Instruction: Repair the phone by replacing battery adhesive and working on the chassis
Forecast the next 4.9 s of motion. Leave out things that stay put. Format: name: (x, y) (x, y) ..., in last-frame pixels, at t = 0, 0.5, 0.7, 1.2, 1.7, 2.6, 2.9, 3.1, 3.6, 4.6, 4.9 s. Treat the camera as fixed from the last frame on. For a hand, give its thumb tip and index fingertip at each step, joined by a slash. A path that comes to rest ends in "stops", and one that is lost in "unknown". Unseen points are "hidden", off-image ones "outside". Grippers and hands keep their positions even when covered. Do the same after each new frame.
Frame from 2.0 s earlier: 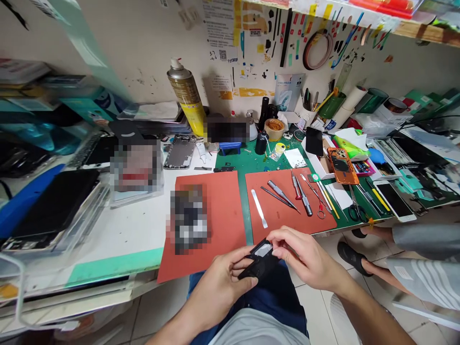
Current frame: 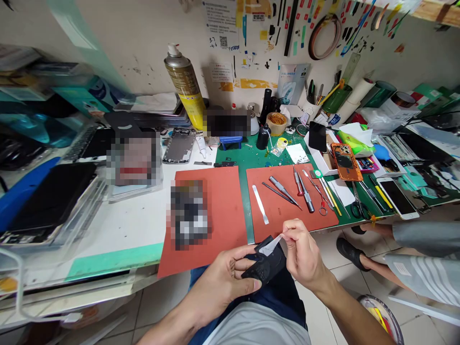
black L-shaped phone battery: (265, 263) (265, 262) (265, 262) (263, 260) (254, 249) (237, 229) (234, 223) (233, 219) (234, 231) (230, 231) (234, 229)
white adhesive strip: (272, 244) (275, 241) (277, 239) (311, 212) (314, 214) (284, 129) hidden hidden hidden hidden hidden
small adhesive scrap: hidden hidden hidden hidden hidden hidden hidden hidden hidden (246, 225) (256, 223)
left hand: (271, 287)/(272, 255) (270, 284)/(271, 254) (271, 285)/(271, 255) (267, 284)/(265, 252) (263, 272)/(263, 241) (250, 245)/(247, 225) (252, 240)/(249, 221) (254, 237)/(251, 217) (255, 244)/(254, 220) stops
right hand: (290, 237)/(282, 241) (295, 231)/(287, 234) (297, 228)/(290, 232) (318, 212)/(319, 205) (321, 216)/(318, 224) (281, 125)/(284, 127) (279, 171)/(279, 175) (258, 234)/(249, 228) (255, 230)/(239, 227) (258, 223)/(249, 228) (264, 218)/(259, 223)

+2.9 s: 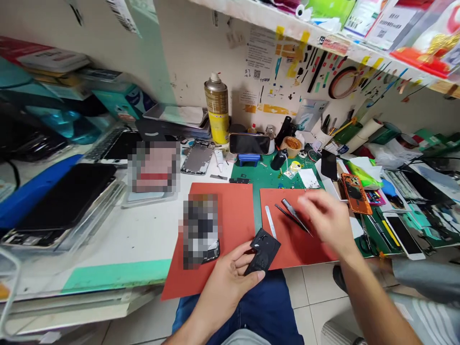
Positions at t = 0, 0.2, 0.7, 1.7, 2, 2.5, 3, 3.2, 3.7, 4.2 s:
black L-shaped phone battery: (262, 252) (263, 250) (261, 258) (259, 258) (260, 255) (260, 255) (258, 254) (257, 253) (255, 249) (258, 239)
small adhesive scrap: hidden hidden hidden (264, 250) (273, 250) (318, 189) hidden hidden hidden hidden
left hand: (271, 269)/(262, 244) (272, 265)/(264, 240) (269, 272)/(267, 243) (267, 273)/(265, 241) (268, 272)/(267, 242) (265, 273)/(258, 244) (263, 271)/(256, 243) (263, 271)/(256, 245) (236, 258)/(241, 244) (218, 246)/(190, 225)
right hand: (300, 198)/(297, 201) (276, 262)/(269, 255) (272, 256)/(258, 253) (276, 250)/(267, 254) (283, 245)/(276, 250) (318, 191)/(317, 186) unknown

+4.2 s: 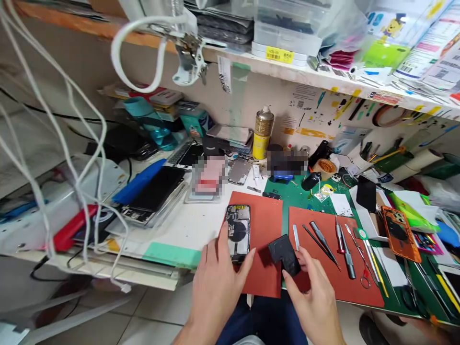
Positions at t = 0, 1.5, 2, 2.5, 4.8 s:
black L-shaped phone battery: (285, 255) (266, 249) stops
white workbench drawer: hidden (407, 312) (411, 319) (429, 342) (429, 342)
right hand: (288, 272)/(295, 247) (387, 291)/(382, 289) (392, 309)/(388, 306) (366, 240)/(350, 241) unknown

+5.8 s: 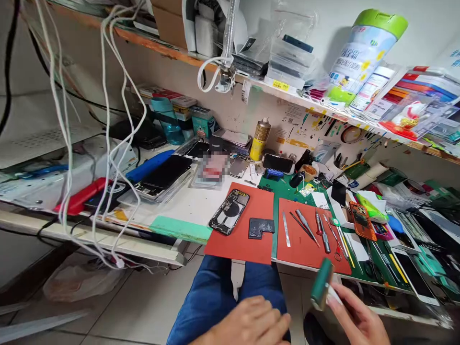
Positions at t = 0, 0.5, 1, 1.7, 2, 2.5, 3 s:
green hand roller: (323, 285) (265, 231) (273, 229) (262, 228) (258, 228) (254, 227) (247, 225)
left hand: outside/(290, 322) (229, 288)/(235, 284) (226, 285)/(231, 281) (225, 285)/(230, 280) (225, 283)/(231, 277) (225, 283)/(230, 278) (224, 283)/(228, 282)
right hand: (320, 292)/(315, 280) (275, 230)/(271, 235) (280, 227)/(278, 234) (270, 226)/(268, 232) (266, 224)/(265, 233) (262, 224)/(260, 232) (259, 222)/(256, 229)

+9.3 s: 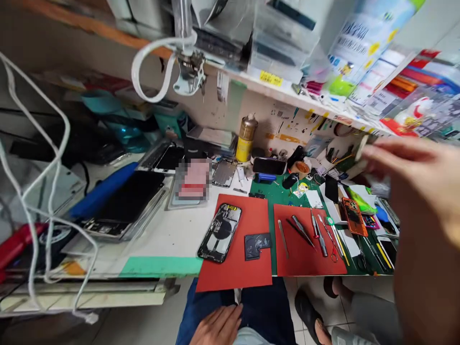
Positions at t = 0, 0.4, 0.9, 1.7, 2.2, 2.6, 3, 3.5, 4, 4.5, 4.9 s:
small razor blade: (362, 148) (266, 237) (260, 238) (255, 238) (254, 237) (252, 239) (250, 240) (248, 239) (247, 245) (258, 238) (252, 237)
left hand: (237, 325)/(248, 310) (252, 290)/(258, 275) (251, 280)/(252, 263) stops
right hand: (355, 151)/(358, 149) (263, 236)/(266, 239) (256, 235)/(261, 240) (252, 237)/(257, 241) (251, 236)/(255, 241) (250, 237)/(254, 243) (249, 238)/(253, 244) (248, 240)/(251, 244) (249, 244)/(252, 248) (256, 237)/(260, 243) (247, 235)/(253, 240)

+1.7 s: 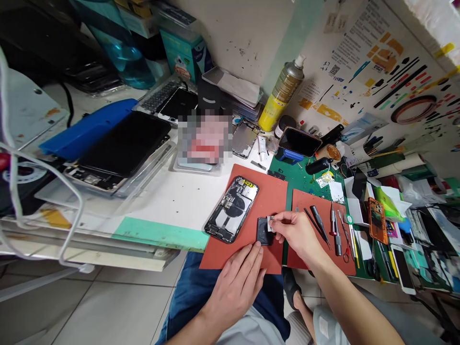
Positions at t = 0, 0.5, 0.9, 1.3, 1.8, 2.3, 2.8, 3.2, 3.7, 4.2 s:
small razor blade: (270, 224) (269, 223) (266, 225) (264, 225) (262, 224) (261, 230) (274, 225) (267, 222) (263, 224) (271, 223)

